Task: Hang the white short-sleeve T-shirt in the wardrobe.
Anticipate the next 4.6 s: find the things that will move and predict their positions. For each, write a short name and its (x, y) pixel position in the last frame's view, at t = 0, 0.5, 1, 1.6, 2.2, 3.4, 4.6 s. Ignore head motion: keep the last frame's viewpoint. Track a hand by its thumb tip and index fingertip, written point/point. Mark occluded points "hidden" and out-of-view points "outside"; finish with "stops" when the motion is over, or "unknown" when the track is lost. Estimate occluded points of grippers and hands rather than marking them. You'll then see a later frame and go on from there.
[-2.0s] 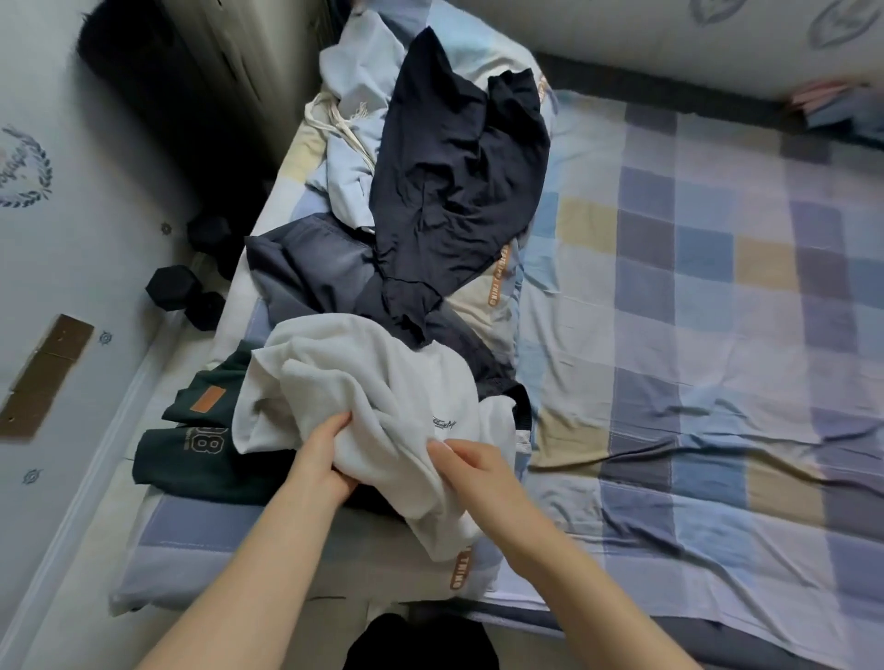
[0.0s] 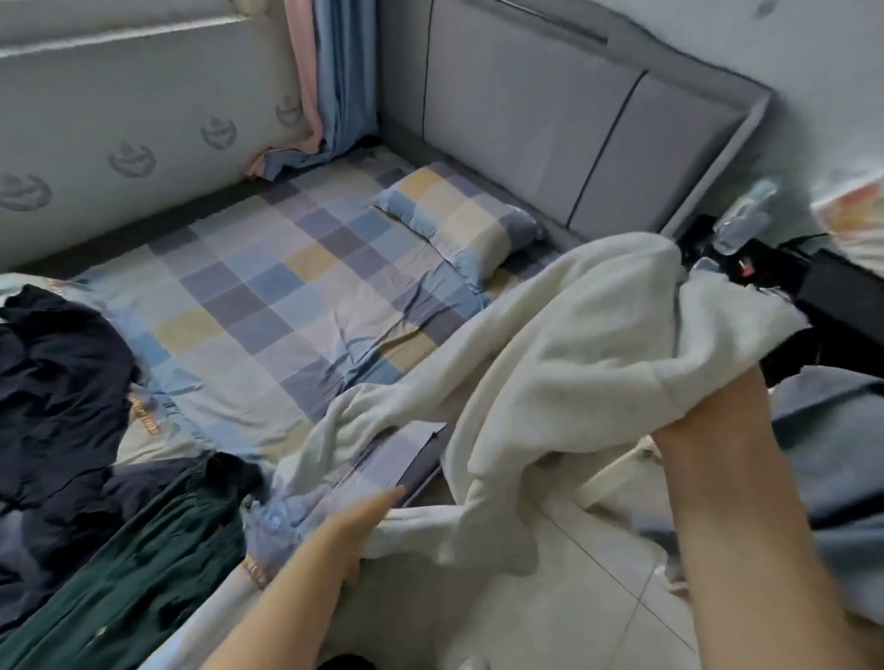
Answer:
white shirt with black logo: hidden hidden outside (882, 504) outside outside outside

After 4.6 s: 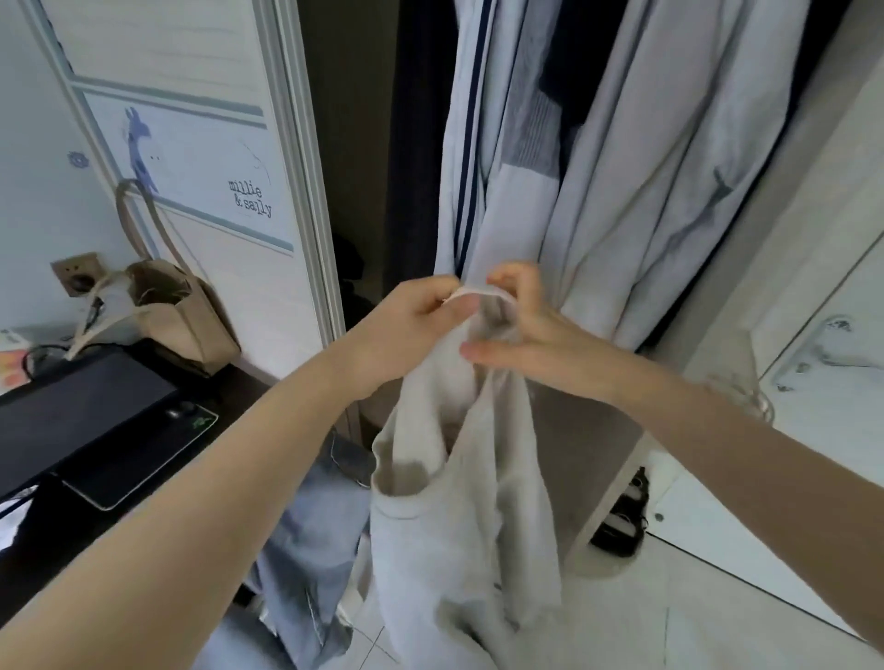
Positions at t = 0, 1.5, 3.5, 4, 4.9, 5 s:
white shirt with black logo: (463, 511) (353, 51) (330, 21) (336, 109) (422, 258) (445, 264)
white wire hanger: hidden outside outside outside (617, 67) (590, 101)
left hand: (479, 294)/(462, 327) outside outside outside (518, 31)/(491, 38) (568, 28)/(537, 38)
right hand: (457, 346)/(479, 291) outside outside outside (585, 71)/(561, 105) (565, 105)/(547, 133)

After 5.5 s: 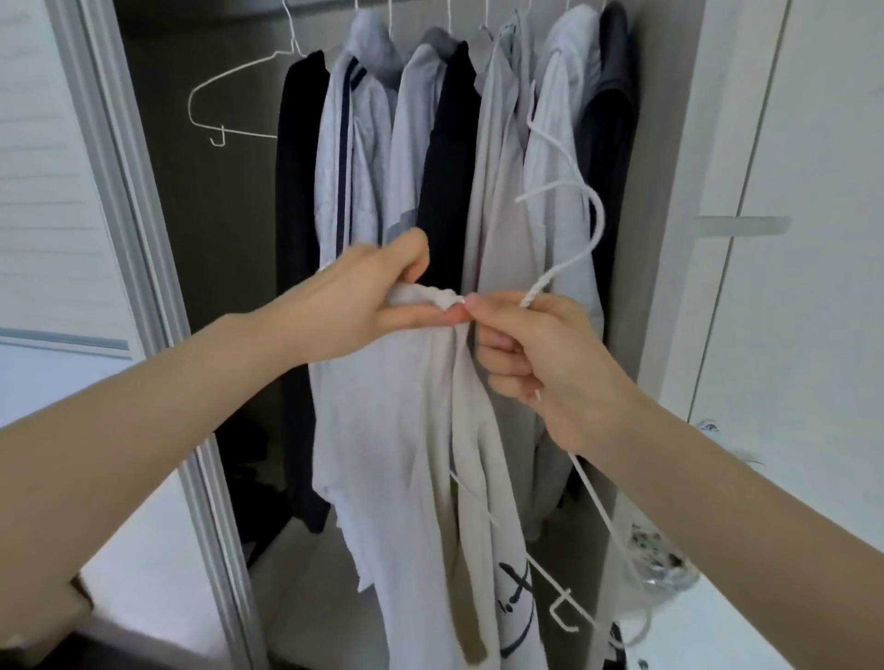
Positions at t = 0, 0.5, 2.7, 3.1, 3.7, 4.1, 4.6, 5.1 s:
white shirt with black logo: (414, 483) (343, 476) (346, 358) (277, 273) (234, 293) (275, 250) (256, 228) (274, 226)
white wire hanger: (518, 315) (438, 232) (238, 98) outside (246, 48) (294, 31) (284, 28) (268, 47)
left hand: (455, 313)/(405, 289) (379, 252)/(326, 245) (214, 278)/(191, 227) (257, 271)/(272, 266) (179, 174)/(261, 211) (247, 207)/(252, 194) (235, 193)/(242, 191) (247, 192)/(260, 182)
right hand: (466, 303)/(446, 321) (475, 387)/(409, 422) (393, 91)/(383, 140) outside/(323, 16) (241, 46)/(248, 80) (266, 39)/(280, 55) (229, 62)/(241, 58) (261, 62)/(274, 64)

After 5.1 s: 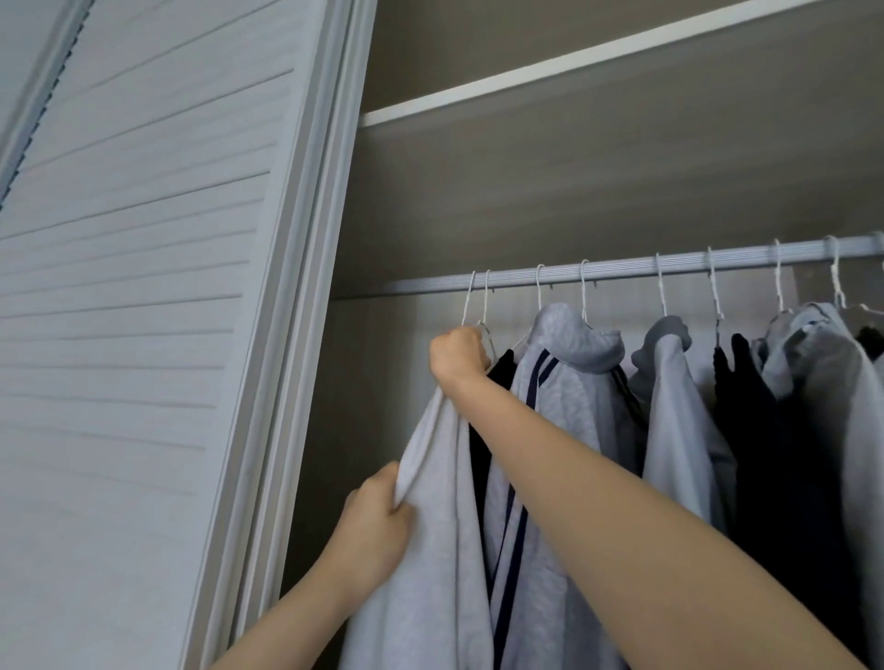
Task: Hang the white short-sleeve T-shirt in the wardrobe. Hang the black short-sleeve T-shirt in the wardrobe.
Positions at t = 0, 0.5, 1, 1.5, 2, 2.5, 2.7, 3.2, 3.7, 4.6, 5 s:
white shirt with black logo: (431, 560) (431, 598) outside hidden hidden hidden hidden hidden hidden hidden hidden
white wire hanger: (463, 326) (483, 336) (496, 335) (496, 335) hidden hidden hidden hidden hidden hidden hidden
left hand: (405, 502)/(428, 489) (414, 515)/(426, 507) outside unknown
right hand: (450, 339)/(455, 339) (464, 355)/(488, 401) (472, 516)/(496, 528) unknown

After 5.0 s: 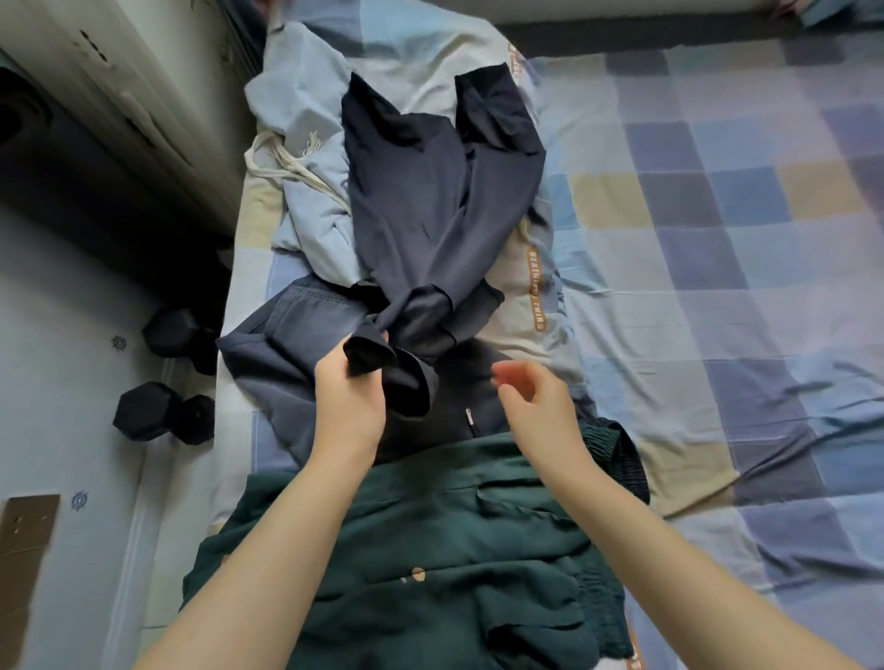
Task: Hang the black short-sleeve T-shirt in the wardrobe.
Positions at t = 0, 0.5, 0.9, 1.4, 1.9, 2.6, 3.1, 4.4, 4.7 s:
black short-sleeve T-shirt: (435, 221) (415, 356) (415, 401) (631, 541) hidden hidden hidden hidden hidden
left hand: (378, 336)/(391, 362) (250, 511)/(250, 490) (101, 521)/(129, 516) unknown
right hand: (503, 385)/(490, 366) (525, 460)/(489, 416) (755, 585)/(687, 501) unknown

